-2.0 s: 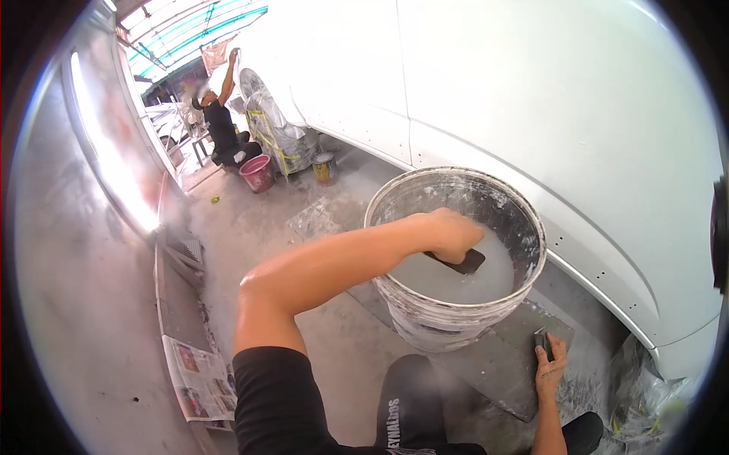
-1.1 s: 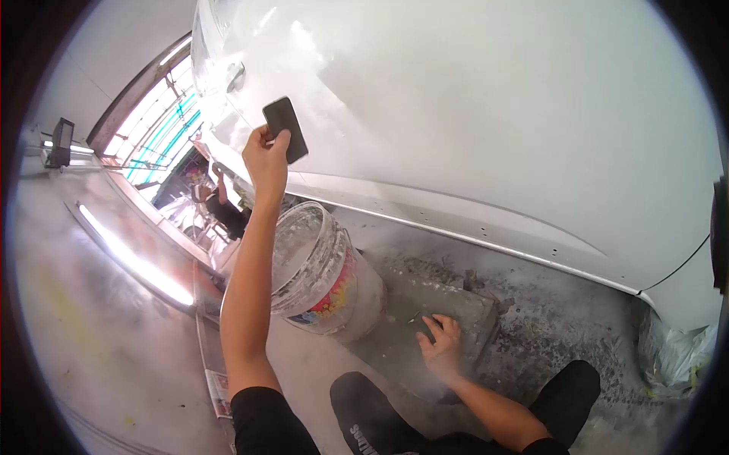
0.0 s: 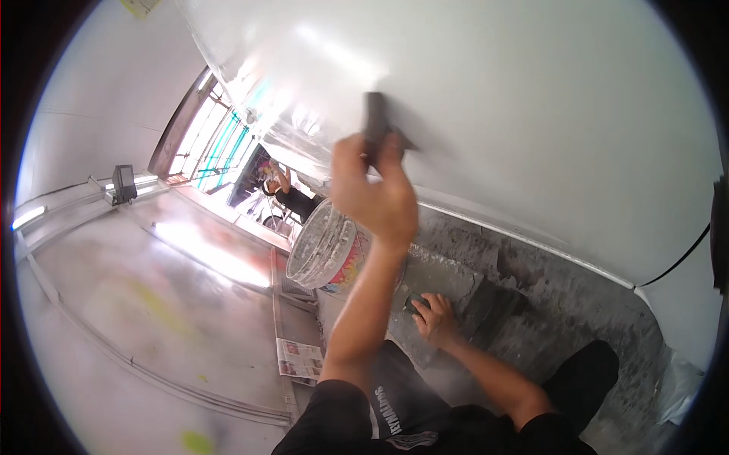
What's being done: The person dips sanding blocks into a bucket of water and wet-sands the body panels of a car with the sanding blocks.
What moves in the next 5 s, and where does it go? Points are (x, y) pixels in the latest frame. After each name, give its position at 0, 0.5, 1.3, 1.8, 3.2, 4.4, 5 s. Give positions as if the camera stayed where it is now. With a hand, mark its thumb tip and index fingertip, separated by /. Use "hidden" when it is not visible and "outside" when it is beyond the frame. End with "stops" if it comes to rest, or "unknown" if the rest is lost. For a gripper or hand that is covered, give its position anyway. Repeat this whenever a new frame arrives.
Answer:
flat black rubber sanding block: (379, 125) (496, 237) (289, 77) (518, 225) (327, 163) (328, 167) (412, 169)
left hand: (389, 144)/(379, 135) (467, 233)/(484, 216) (303, 83)/(291, 80) (496, 228)/(516, 213) (335, 166)/(329, 159) (334, 165)/(328, 160) (420, 162)/(402, 153)

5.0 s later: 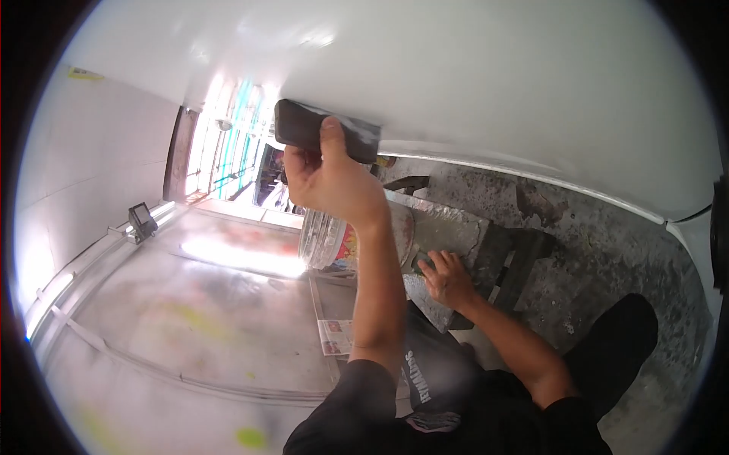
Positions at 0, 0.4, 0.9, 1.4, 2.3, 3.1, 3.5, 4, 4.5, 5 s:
flat black rubber sanding block: (327, 130) (575, 176) (341, 161) (440, 152) (299, 197) (294, 250) (292, 250) (291, 251) (295, 256) hidden
grey-green sandpaper-wrapped sanding block: (423, 263) (423, 262) (426, 258) (427, 257) (428, 257) (278, 235) (357, 213) (337, 216) (287, 183) (315, 110)
left hand: (330, 119)/(311, 117) (540, 175)/(545, 138) (350, 152)/(342, 148) (457, 143)/(436, 134) (309, 211)/(300, 198) (294, 252)/(295, 250) (305, 263)/(299, 262) (304, 265)/(301, 262) (304, 265)/(304, 258) (319, 252)/(316, 247)
right hand: (430, 278)/(424, 261) (436, 260)/(433, 243) (426, 276)/(422, 257) (426, 278)/(421, 257) (423, 270)/(422, 252) (286, 244)/(278, 231) (356, 224)/(362, 212) (333, 224)/(341, 215) (306, 187)/(267, 180) (345, 115)/(292, 111)

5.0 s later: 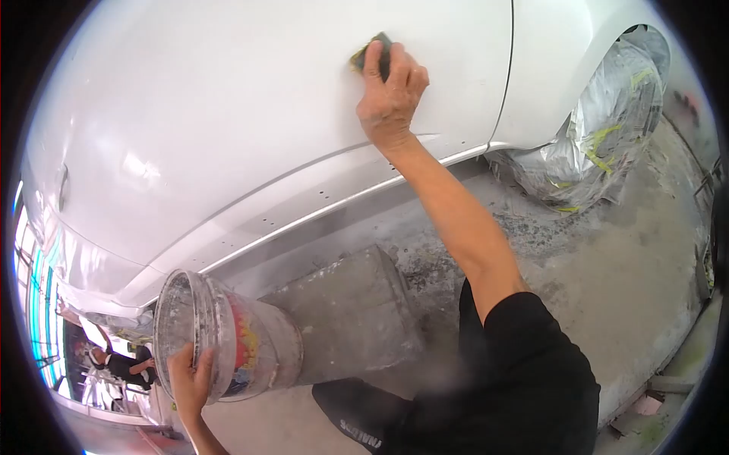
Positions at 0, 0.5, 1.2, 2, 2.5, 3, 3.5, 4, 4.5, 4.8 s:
grey-green sandpaper-wrapped sanding block: (374, 56) (317, 20) (481, 72) (311, 64) (310, 52) (393, 94) (397, 113) (433, 122) (465, 116) (331, 71)
left hand: (212, 356)/(201, 357) (205, 351)/(196, 370) (208, 349)/(195, 369) (206, 348)/(191, 371) (207, 348)/(192, 370) (207, 346)/(192, 370) (208, 347)/(192, 371) (201, 349)/(186, 372) (207, 344)/(192, 369) (205, 346)/(192, 372)
right hand: (372, 72)/(374, 45) (292, 34)/(294, 25) (458, 55)/(453, 66) (301, 89)/(297, 78) (293, 75)/(300, 67) (385, 115)/(377, 101) (392, 133)/(384, 120) (422, 140)/(414, 129) (454, 126)/(447, 111) (330, 93)/(329, 79)

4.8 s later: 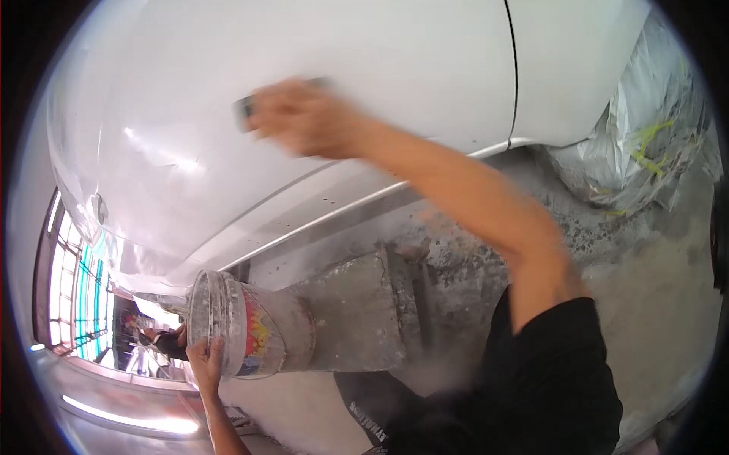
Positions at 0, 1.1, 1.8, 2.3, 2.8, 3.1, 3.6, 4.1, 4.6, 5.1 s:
grey-green sandpaper-wrapped sanding block: (277, 101) (422, 26) (191, 35) (180, 27) (185, 8) outside outside outside outside hidden
right hand: (282, 124)/(275, 112) (406, 33)/(407, 45) (170, 68)/(163, 62) (154, 63)/(155, 51) (163, 35)/(163, 28) (452, 1)/outside outside outside outside unknown

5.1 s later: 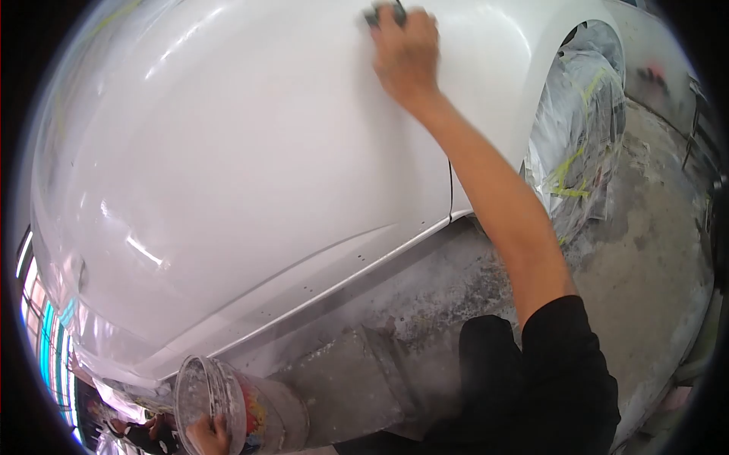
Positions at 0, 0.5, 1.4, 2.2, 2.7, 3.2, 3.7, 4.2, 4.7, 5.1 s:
grey-green sandpaper-wrapped sanding block: (385, 16) outside outside (427, 116) (421, 115) (400, 152) (433, 181) (404, 228) (424, 223) (434, 221)
right hand: (376, 33)/(381, 10) outside outside (419, 127)/(423, 106) (412, 130)/(415, 113) (392, 166)/(395, 153) (418, 188)/(438, 176) (403, 224)/(423, 216) (425, 213)/(440, 210) (436, 217)/(448, 217)

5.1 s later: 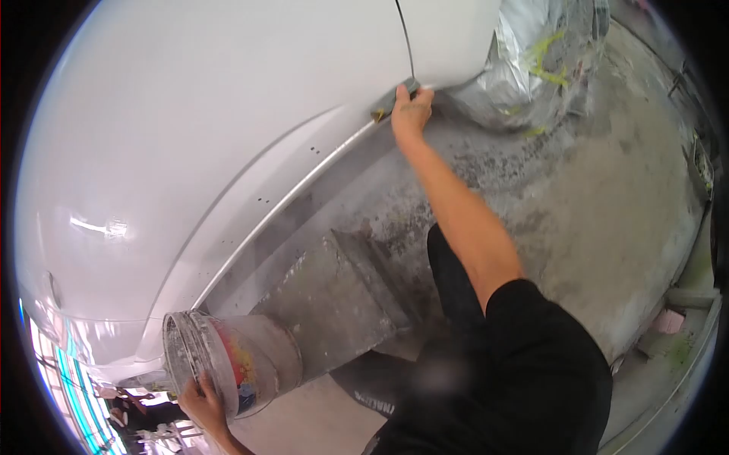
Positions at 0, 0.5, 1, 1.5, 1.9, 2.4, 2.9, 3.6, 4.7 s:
grey-green sandpaper-wrapped sanding block: (394, 99) (376, 104) (389, 98) (377, 109) (374, 113) (389, 101) (378, 105) (358, 107) (378, 106)
right hand: (396, 93)/(411, 93) (381, 89)/(399, 90) (387, 87)/(406, 87) (380, 98)/(398, 94) (372, 104)/(391, 99) (389, 90)/(404, 91) (377, 96)/(397, 92) (356, 99)/(377, 91) (380, 96)/(396, 93)

